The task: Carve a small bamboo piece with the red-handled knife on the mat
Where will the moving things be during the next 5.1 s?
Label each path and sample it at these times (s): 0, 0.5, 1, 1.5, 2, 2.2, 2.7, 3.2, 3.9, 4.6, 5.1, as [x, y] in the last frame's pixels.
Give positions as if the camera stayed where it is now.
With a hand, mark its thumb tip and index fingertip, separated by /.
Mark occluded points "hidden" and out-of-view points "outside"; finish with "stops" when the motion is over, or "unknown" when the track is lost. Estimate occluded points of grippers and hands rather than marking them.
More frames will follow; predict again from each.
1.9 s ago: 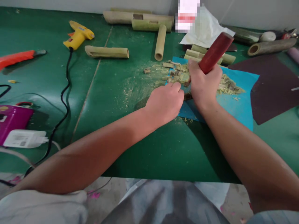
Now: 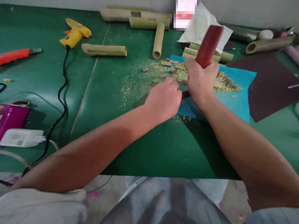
red-handled carving knife: [205, 56] [213, 56] [202, 58] [204, 56] [212, 56] [213, 57] [218, 63] [215, 63] stops
right hand: [186, 61]/[198, 72] [192, 50]/[198, 69] [180, 58]/[195, 70] [182, 58]/[192, 69] [187, 54]/[196, 74] [188, 54]/[195, 74] [192, 55]/[199, 77] [190, 59]/[197, 77] stops

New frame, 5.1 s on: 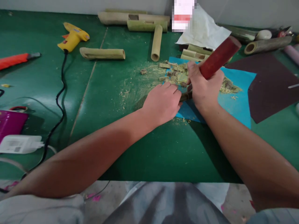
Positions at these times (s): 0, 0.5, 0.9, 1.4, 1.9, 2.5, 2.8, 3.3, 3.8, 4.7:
red-handled carving knife: [213, 64] [214, 64] [215, 64] [208, 63] [206, 60] [211, 58] [210, 59] [202, 59] [210, 61] [202, 64]
small dark green bamboo piece: [183, 96] [183, 97] [183, 97] [183, 96] [183, 96] [183, 96] [182, 96] [183, 99] [183, 96] [174, 98]
left hand: [179, 102]/[175, 100] [179, 102]/[175, 100] [179, 101]/[174, 100] [180, 99]/[174, 98] [179, 99]/[174, 99] [179, 101]/[174, 100] [179, 100]/[174, 100] [180, 102]/[175, 101] [179, 100]/[175, 97] [148, 56]/[140, 49]
right hand: [187, 60]/[194, 80] [188, 58]/[196, 81] [190, 55]/[195, 79] [184, 59]/[191, 78] [183, 60]/[194, 76] [189, 52]/[193, 74] [188, 55]/[194, 73] [181, 64]/[195, 72] [188, 63]/[198, 75] [184, 66]/[195, 77]

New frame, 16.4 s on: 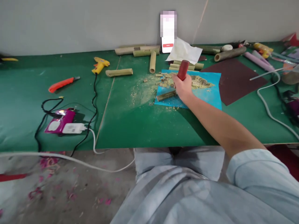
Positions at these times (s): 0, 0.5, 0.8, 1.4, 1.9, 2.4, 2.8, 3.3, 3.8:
red-handled carving knife: [182, 73] [183, 74] [183, 74] [186, 74] [185, 74] [187, 71] [187, 69] [185, 73] [179, 73]
right hand: [171, 74]/[177, 82] [172, 74]/[177, 81] [171, 72]/[178, 82] [175, 68]/[177, 82] [174, 71]/[177, 81] [174, 69]/[178, 78] [173, 69]/[179, 77] [171, 74]/[176, 81] [168, 76]/[177, 82]

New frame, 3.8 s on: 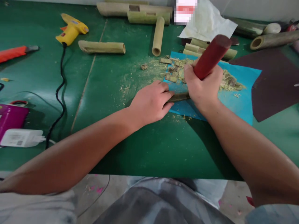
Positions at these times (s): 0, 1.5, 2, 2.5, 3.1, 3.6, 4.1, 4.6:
red-handled carving knife: [206, 63] [212, 54] [216, 54] [209, 52] [222, 47] [215, 52] [206, 52] [212, 47]
right hand: [184, 65]/[198, 78] [190, 64]/[200, 72] [192, 58]/[203, 71] [187, 62]/[204, 70] [196, 57]/[203, 67] [192, 58]/[199, 69] [186, 62]/[200, 71] [190, 62]/[203, 67]

